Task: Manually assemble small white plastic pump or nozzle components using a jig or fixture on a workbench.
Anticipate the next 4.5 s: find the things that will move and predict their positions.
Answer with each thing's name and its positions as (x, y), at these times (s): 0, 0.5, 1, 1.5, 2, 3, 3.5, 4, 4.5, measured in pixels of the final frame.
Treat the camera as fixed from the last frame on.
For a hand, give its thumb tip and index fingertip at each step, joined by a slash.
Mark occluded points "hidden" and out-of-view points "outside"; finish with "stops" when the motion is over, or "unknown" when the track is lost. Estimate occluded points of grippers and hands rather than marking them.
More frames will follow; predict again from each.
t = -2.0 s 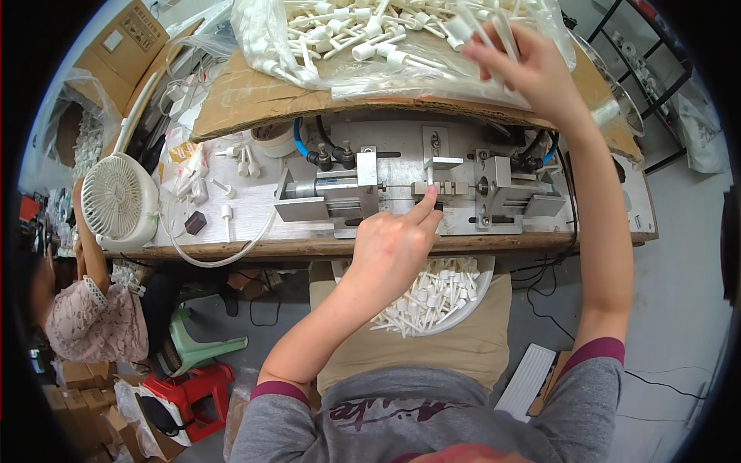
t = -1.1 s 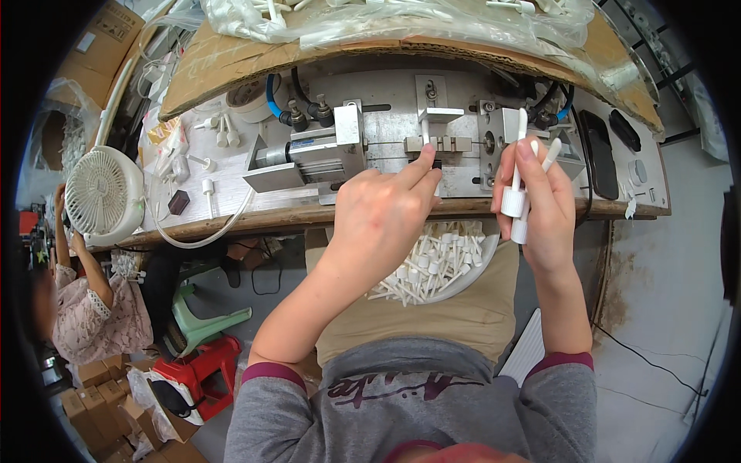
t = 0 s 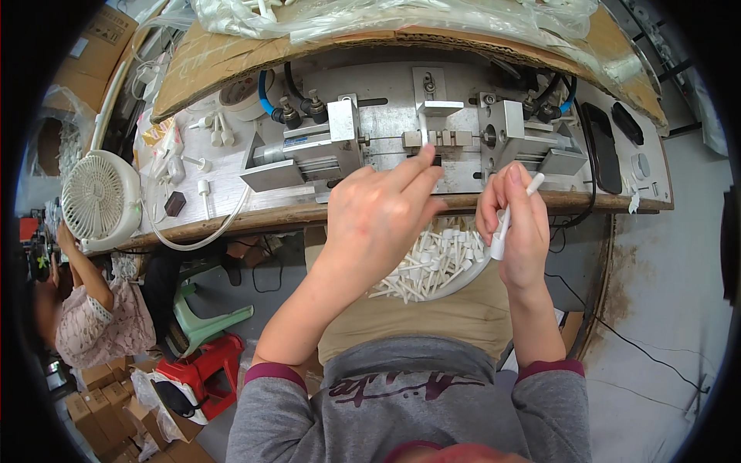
bunch of white plastic nozzles: (512, 218) (514, 201) (524, 224) (483, 192) hidden hidden hidden hidden hidden
white plastic nozzle: hidden (430, 166) (426, 134) (424, 149) hidden hidden hidden hidden hidden
white plastic nozzle: hidden hidden hidden hidden (427, 183) (425, 129) (424, 124) hidden hidden
white plastic nozzle: hidden hidden hidden hidden hidden hidden outside (454, 154) (422, 129)
left hand: (436, 211)/(443, 179) (428, 212)/(438, 181) (427, 199)/(431, 173) (461, 234)/(477, 186) (428, 237)/(430, 203) (431, 197)/(431, 175) (449, 186)/(441, 151) (467, 21)/(481, 11) outside
right hand: (515, 167)/(499, 203) (535, 160)/(503, 181) (556, 184)/(506, 215) (486, 145)/(477, 172) (223, 22)/outside outside outside (446, 181)/(459, 166) (434, 198)/(429, 174)

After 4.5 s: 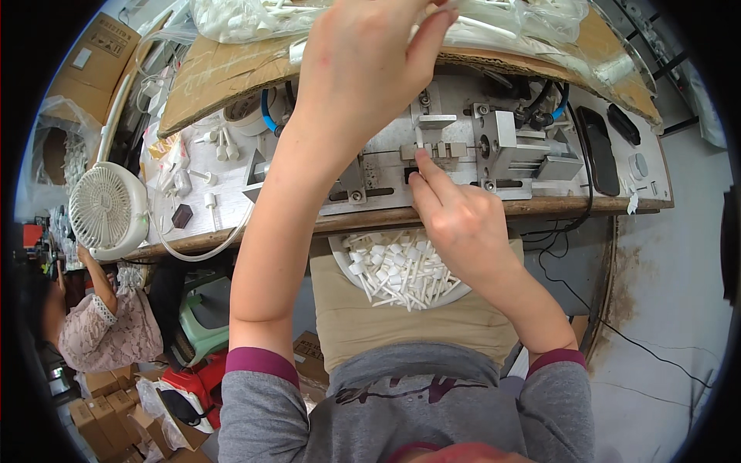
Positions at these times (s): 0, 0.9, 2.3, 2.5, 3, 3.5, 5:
white plastic nozzle: (438, 9) (421, 143) hidden hidden hidden hidden hidden
white plastic nozzle: hidden hidden (422, 152) (421, 144) (421, 187) hidden hidden
bunch of white plastic nozzles: hidden outside (523, 167) (521, 202) (505, 214) (517, 220) (425, 177)
white plastic nozzle: hidden hidden hidden hidden (440, 195) (422, 149) hidden
left hand: (436, 7)/outside (422, 210)/(426, 190) (424, 213)/(427, 190) (426, 208)/(429, 182) (436, 247)/(436, 209) (434, 213)/(435, 182) (406, 292)/(395, 255)
right hand: (432, 207)/(427, 184) (456, 11)/outside (513, 167)/(512, 145) (520, 176)/(507, 173) (512, 170)/(489, 174) (526, 179)/(512, 189) (430, 209)/(432, 194)

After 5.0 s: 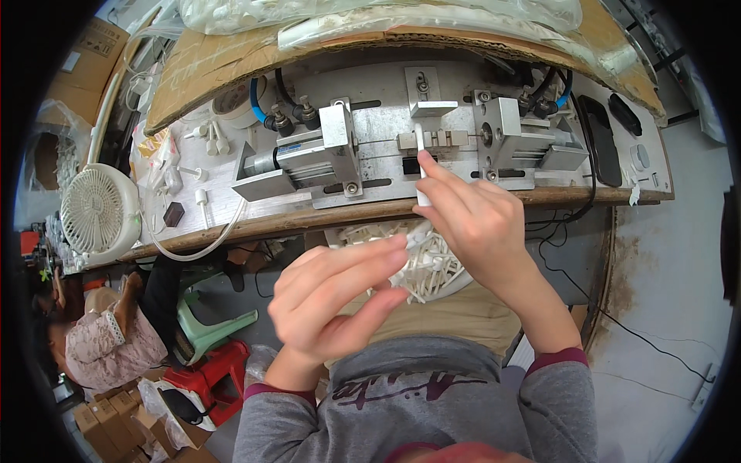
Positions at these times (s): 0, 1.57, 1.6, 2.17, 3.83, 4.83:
left hand: (404, 291)/(392, 254) outside outside unknown
right hand: (428, 201)/(430, 186) (404, 288)/(409, 270) (398, 294)/(403, 270) outside unknown

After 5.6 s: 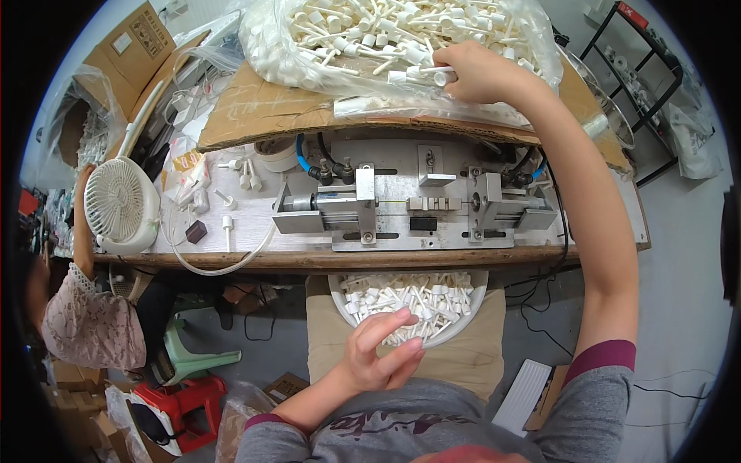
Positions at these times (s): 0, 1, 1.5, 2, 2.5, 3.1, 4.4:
white plastic nozzle: (426, 73) (423, 203) (423, 207) (424, 199) (421, 214) (427, 227) hidden
white plastic nozzle: (446, 79) (441, 183) (498, 186) (500, 213) (503, 221) (456, 229) hidden
left hand: (416, 347)/(419, 339) (415, 238)/(404, 178) (424, 257)/(427, 235) (429, 250)/(430, 228) (420, 248)/(428, 227) (431, 183)/(432, 158) (416, 250)/(419, 232)
right hand: (451, 85)/(448, 73) (454, 188)/(426, 156) (497, 189)/(483, 157) (488, 209)/(487, 177) (483, 230)/(495, 184) (459, 254)/(464, 232) (428, 71)/(431, 61)

